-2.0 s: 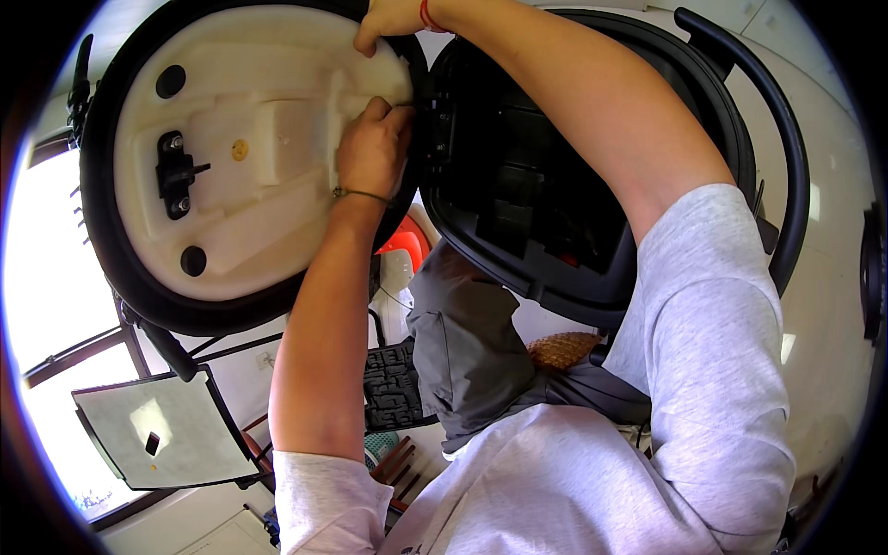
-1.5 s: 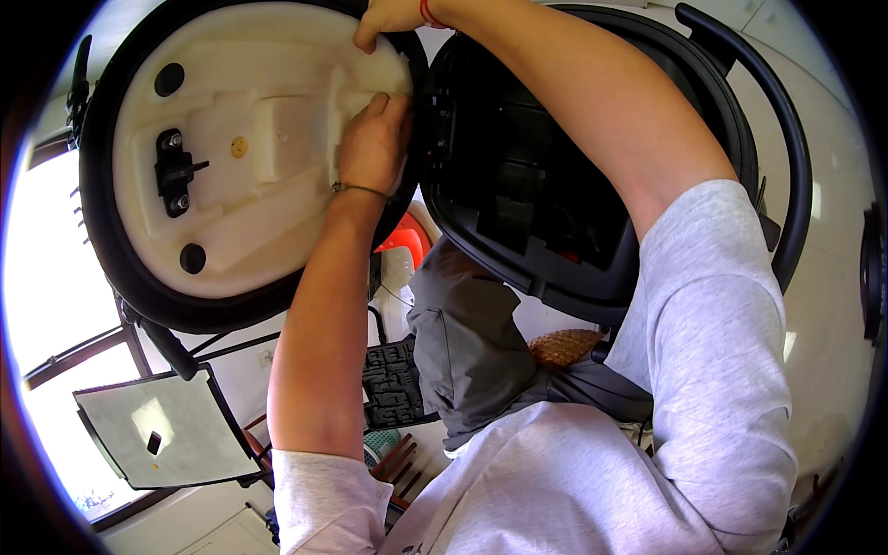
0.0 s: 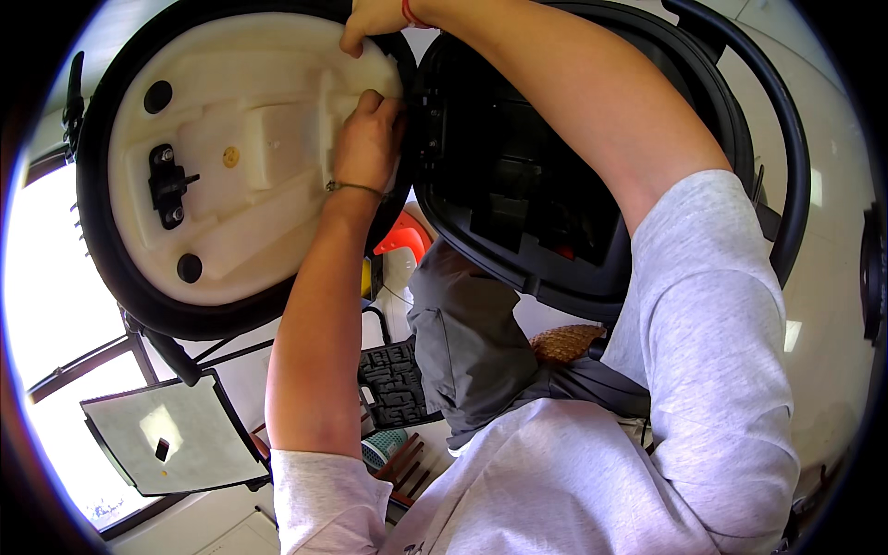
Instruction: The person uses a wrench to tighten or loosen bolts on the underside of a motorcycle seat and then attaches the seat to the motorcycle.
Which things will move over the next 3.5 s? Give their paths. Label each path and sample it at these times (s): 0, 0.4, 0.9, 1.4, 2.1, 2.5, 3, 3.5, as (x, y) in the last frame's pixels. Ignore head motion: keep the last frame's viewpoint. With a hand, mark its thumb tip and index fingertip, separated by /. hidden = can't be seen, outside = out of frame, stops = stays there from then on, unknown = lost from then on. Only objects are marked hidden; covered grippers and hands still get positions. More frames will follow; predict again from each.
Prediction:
left hand: (402, 120)/(401, 110) (403, 121)/(399, 110) (401, 121)/(398, 110) (398, 121)/(397, 105) (396, 126)/(399, 108) (398, 124)/(398, 110) (396, 122)/(397, 111) (427, 217)/(442, 213)

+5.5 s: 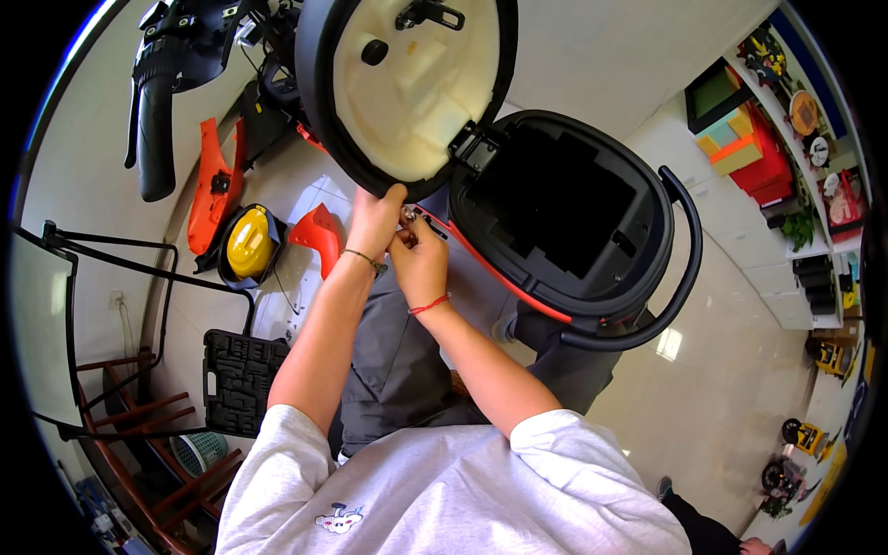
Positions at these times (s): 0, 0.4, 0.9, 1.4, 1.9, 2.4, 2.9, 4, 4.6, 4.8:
black scooter seat with cream underside: (407, 80) (411, 82) (425, 82) (427, 82) (426, 85) (426, 84) (424, 87) (430, 73) (437, 75) (440, 78)
small silver wrench: (409, 222) (451, 177) (492, 136) (489, 136) (496, 136) (492, 134) (481, 139) (479, 137) (488, 141) (486, 140)
left hand: (402, 187)/(401, 181) (408, 189)/(403, 174) (411, 190)/(394, 166) (411, 196)/(389, 169) (410, 196)/(390, 169) (410, 195)/(391, 168) (409, 193)/(387, 163) (411, 189)/(387, 162) (415, 198)/(388, 163) (416, 200)/(391, 164)
right hand: (388, 227)/(396, 214) (422, 213)/(423, 213) (471, 155)/(478, 149) (468, 150)/(474, 149) (477, 146)/(474, 143) (475, 148)/(471, 144) (469, 148)/(474, 144) (469, 148)/(477, 149) stops

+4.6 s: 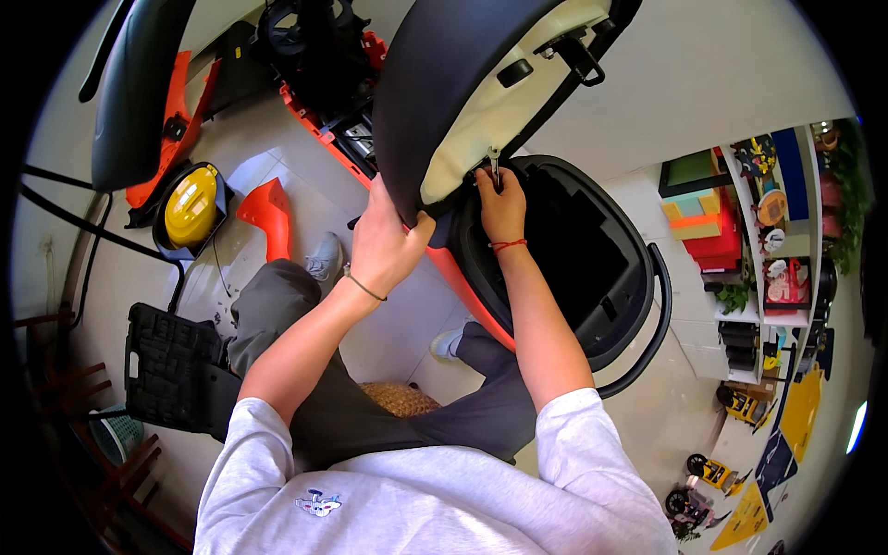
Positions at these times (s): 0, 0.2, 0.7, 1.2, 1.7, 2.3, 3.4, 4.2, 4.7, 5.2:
black scooter seat with cream underside: (486, 90) (487, 94) (465, 91) (471, 95) (476, 93) (478, 93) (479, 90) (488, 85) (484, 82) (485, 78)
right hand: (479, 171)/(481, 183) (477, 173)/(478, 178) (476, 169)/(480, 180) (476, 170)/(481, 179) (477, 169)/(480, 181) (476, 170)/(481, 178) (477, 170)/(478, 181) (515, 181)/(516, 173) (514, 169)/(505, 166) (500, 153)/(502, 157)

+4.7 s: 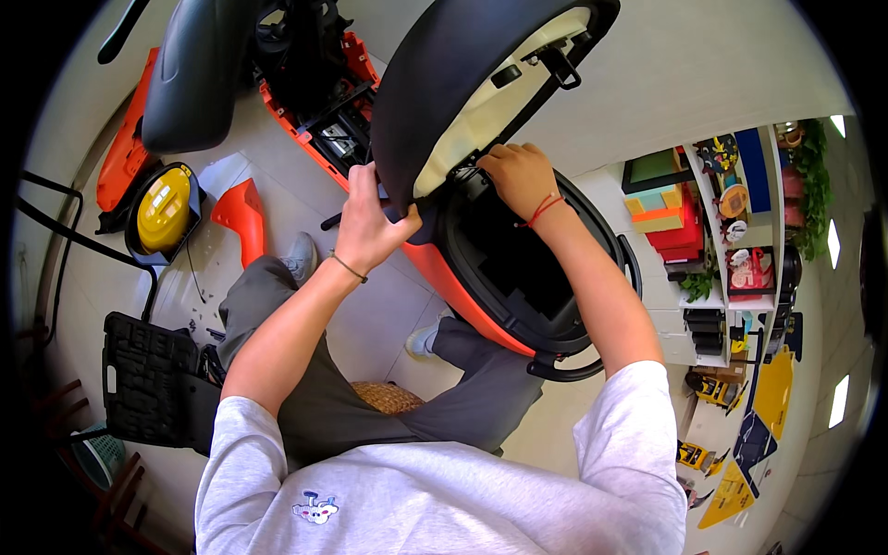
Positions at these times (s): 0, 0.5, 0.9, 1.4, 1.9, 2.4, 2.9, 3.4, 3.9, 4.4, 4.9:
black scooter seat with cream underside: (475, 89) (476, 85) (475, 90) (469, 94) (473, 96) (468, 99) (466, 97) (463, 101) (459, 99) (464, 97) (468, 97)
small silver wrench: (472, 171) (470, 170) (469, 170) (468, 170) (471, 181) (470, 169) (478, 150) (487, 131) (471, 175) hidden hidden
right hand: (494, 169)/(486, 167) (482, 155)/(483, 159) (477, 159)/(479, 160) (481, 173)/(479, 167) (478, 190)/(478, 184) (487, 165)/(484, 162) (479, 149)/(481, 151) (475, 152)/(477, 152) (491, 181)/(490, 174) (485, 148)/(483, 153) (479, 153)/(479, 154)

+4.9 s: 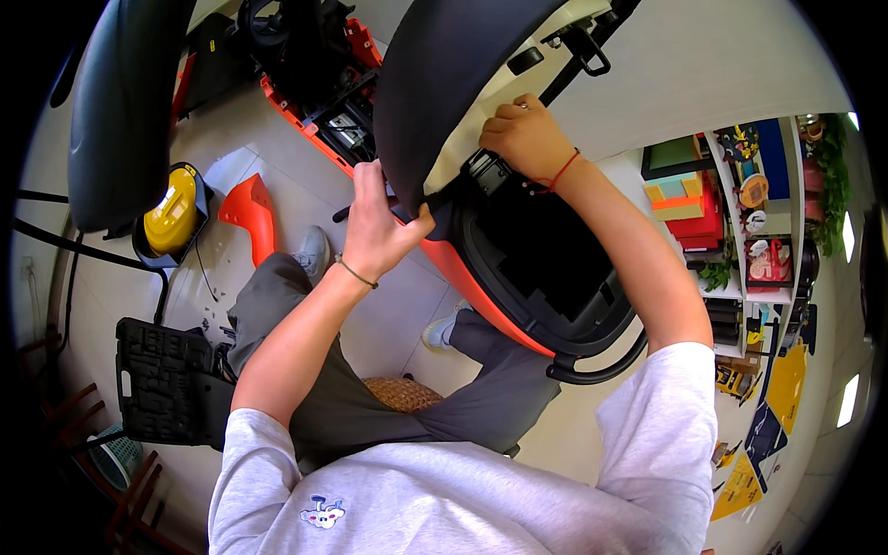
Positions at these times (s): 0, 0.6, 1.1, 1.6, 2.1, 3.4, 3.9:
small silver wrench: hidden (495, 157) (505, 128) (490, 152) (529, 133) (507, 131) (491, 161)
right hand: (496, 143)/(497, 144) (524, 151)/(517, 148) (498, 144)/(495, 145) (506, 150)/(506, 150) (517, 145)/(512, 143) (499, 147)/(497, 146) (513, 161)/(514, 156)

